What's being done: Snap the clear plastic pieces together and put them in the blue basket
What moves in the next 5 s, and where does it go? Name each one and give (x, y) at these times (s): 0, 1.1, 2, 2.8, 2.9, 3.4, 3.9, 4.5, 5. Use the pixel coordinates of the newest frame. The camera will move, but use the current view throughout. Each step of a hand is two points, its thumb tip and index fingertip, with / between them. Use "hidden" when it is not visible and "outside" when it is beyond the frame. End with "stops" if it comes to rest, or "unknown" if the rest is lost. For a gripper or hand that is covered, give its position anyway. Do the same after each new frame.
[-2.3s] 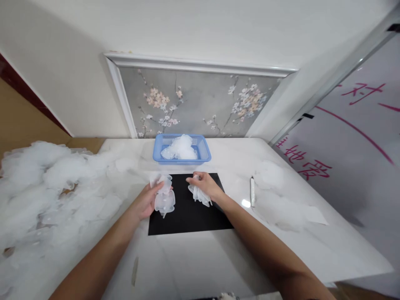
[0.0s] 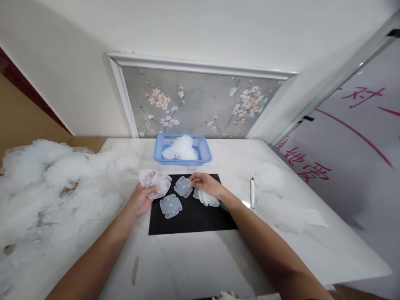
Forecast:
handful of clear plastic pieces: (156, 182) (162, 190) (158, 184) (160, 186) stops
small stack of clear plastic pieces: hidden hidden (188, 188) (187, 183) (187, 184) (199, 199) (195, 210) stops
left hand: (160, 185)/(155, 171) (165, 198)/(166, 179) (159, 178)/(160, 174) (155, 175)/(161, 174) (155, 175)/(161, 174) (155, 175)/(162, 175) (151, 175)/(159, 173) (153, 176)/(161, 175) (153, 176)/(162, 174)
right hand: (190, 186)/(189, 182) (176, 186)/(175, 179) (198, 189)/(188, 181) (194, 179)/(193, 176) (194, 180)/(192, 178) (185, 200)/(191, 197) (180, 208)/(178, 209) (181, 213)/(175, 204) (180, 208)/(177, 208)

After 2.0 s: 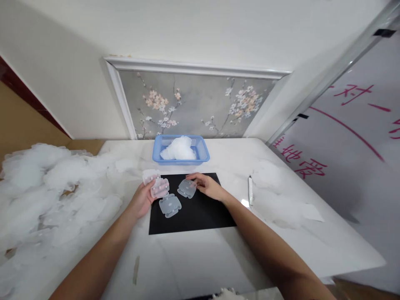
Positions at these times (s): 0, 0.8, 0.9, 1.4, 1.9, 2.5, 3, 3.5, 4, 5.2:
handful of clear plastic pieces: (157, 185) (160, 187) (160, 187) (160, 187) (158, 185) (160, 187) (160, 187) (160, 188) (166, 191) (162, 182)
clear plastic piece: (170, 206) (170, 206) (170, 206) (170, 206) (169, 205) (171, 206) (169, 205) (183, 193) hidden hidden
small stack of clear plastic pieces: (187, 188) (186, 183) (186, 184) (197, 198) (194, 209) (195, 208) (194, 209) (198, 197) (196, 200) (201, 200)
left hand: (158, 179)/(160, 175) (154, 176)/(160, 175) (154, 176)/(161, 175) (154, 176)/(161, 176) (150, 176)/(158, 174) (152, 177)/(160, 175) (153, 177)/(161, 175) (153, 177)/(161, 175) (157, 178)/(168, 177) (157, 179)/(165, 175)
right hand: (197, 189)/(187, 181) (193, 178)/(192, 176) (192, 179)/(191, 177) (184, 199)/(190, 196) (179, 208)/(177, 209) (180, 213)/(175, 204) (179, 208)/(176, 208) (186, 185)/(185, 186) (180, 190)/(186, 187) (185, 185)/(183, 185)

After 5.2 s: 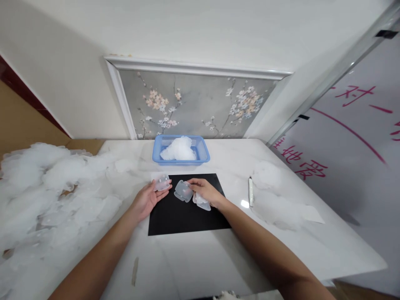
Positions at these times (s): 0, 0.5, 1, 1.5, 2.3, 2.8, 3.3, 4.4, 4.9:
handful of clear plastic pieces: (162, 182) (163, 184) (169, 190) (168, 197) (169, 196) (182, 193) hidden hidden hidden
small stack of clear plastic pieces: (201, 201) (199, 200) (190, 202) (186, 207) (190, 206) (202, 200) (187, 167) hidden hidden
heap of clear plastic pieces: (66, 174) (66, 174) (66, 174) (66, 174) (66, 174) (66, 174) (66, 174) (67, 183) (146, 191)
left hand: (157, 179)/(165, 175) (154, 176)/(167, 176) (163, 181)/(172, 182) (171, 193)/(168, 185) (153, 184)/(150, 190) unknown
right hand: (185, 186)/(183, 186) (186, 183)/(185, 186) (179, 198)/(175, 191) (181, 200)/(176, 203) (180, 196)/(178, 200) (186, 187)/(185, 185) (183, 158)/(187, 162) (91, 183)/(86, 174) (156, 205)/(147, 183)

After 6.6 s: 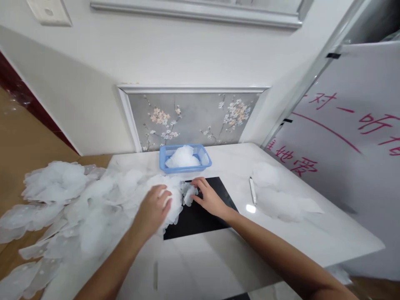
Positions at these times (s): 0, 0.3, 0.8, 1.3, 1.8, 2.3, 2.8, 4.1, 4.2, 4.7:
heap of clear plastic pieces: (164, 196) (165, 186) stops
handful of clear plastic pieces: hidden hidden (193, 208) (193, 192) (191, 194) (194, 192) (193, 192) (196, 192) stops
small bunch of clear plastic pieces: hidden hidden (189, 189) (207, 185) (211, 186) stops
left hand: (167, 196)/(171, 195) (190, 201)/(190, 198) (186, 210)/(193, 202) (195, 189)/(193, 189) (193, 199)/(192, 183) (196, 192)/(194, 183) (195, 198)/(193, 182) (198, 196)/(196, 184) stops
right hand: (191, 196)/(186, 182) (194, 200)/(187, 194) (194, 193)/(196, 189) (215, 188)/(209, 174) (217, 184)/(213, 177) (219, 185)/(214, 178) (217, 192)/(208, 182) (218, 181)/(215, 177) (217, 179)/(214, 178) (217, 182)/(214, 178)

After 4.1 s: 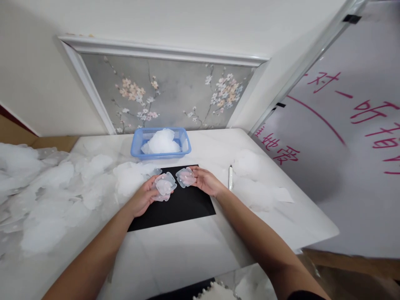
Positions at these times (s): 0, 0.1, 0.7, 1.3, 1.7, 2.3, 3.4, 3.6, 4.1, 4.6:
handful of clear plastic pieces: (164, 186) (165, 186) (165, 187) (166, 187) (168, 189) (162, 192) (163, 189) (163, 189) (164, 190) (180, 187)
small bunch of clear plastic pieces: (185, 177) (185, 177) (185, 177) (196, 181) (188, 183) (193, 179) (200, 183) (193, 183) (187, 190) (199, 192)
left hand: (166, 191)/(167, 176) (165, 190)/(167, 175) (164, 190)/(167, 177) (166, 190)/(168, 177) (167, 190)/(168, 179) (165, 193)/(168, 179) (160, 195)/(165, 174) (157, 176)/(165, 174) (146, 171)/(166, 173) (161, 179)/(162, 169)
right hand: (191, 173)/(189, 169) (191, 171)/(188, 169) (189, 175)/(188, 169) (188, 171)/(187, 172) (181, 185)/(174, 179) (186, 180)/(183, 178) (192, 176)/(186, 171) (189, 172)/(190, 175) (178, 191)/(172, 184) (184, 178)/(184, 177)

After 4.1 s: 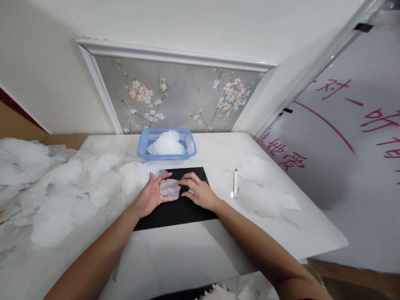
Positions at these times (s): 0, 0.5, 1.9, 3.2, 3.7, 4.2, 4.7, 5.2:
handful of clear plastic pieces: (169, 190) (185, 188) hidden hidden hidden hidden hidden hidden
small bunch of clear plastic pieces: (192, 191) (204, 194) (198, 193) (200, 197) (202, 194) (195, 190) (189, 198) (203, 196)
clear plastic piece: hidden hidden (170, 192) (182, 184) (185, 181) hidden hidden hidden
clear plastic piece: hidden hidden hidden (162, 175) (163, 188) (169, 188) (170, 187) (185, 188)
left hand: (153, 170)/(172, 174) (167, 179)/(168, 170) (167, 184)/(172, 180) (160, 180)/(162, 182) (160, 177)/(159, 179) (155, 171)/(168, 174) (158, 174)/(171, 174) (157, 182)/(162, 179)
right hand: (183, 192)/(178, 184) (189, 179)/(189, 178) (188, 186)/(186, 180) (187, 182)/(188, 182) (191, 180)/(189, 178) (188, 181)/(197, 186) (180, 191)/(178, 192) (190, 181)/(187, 178)

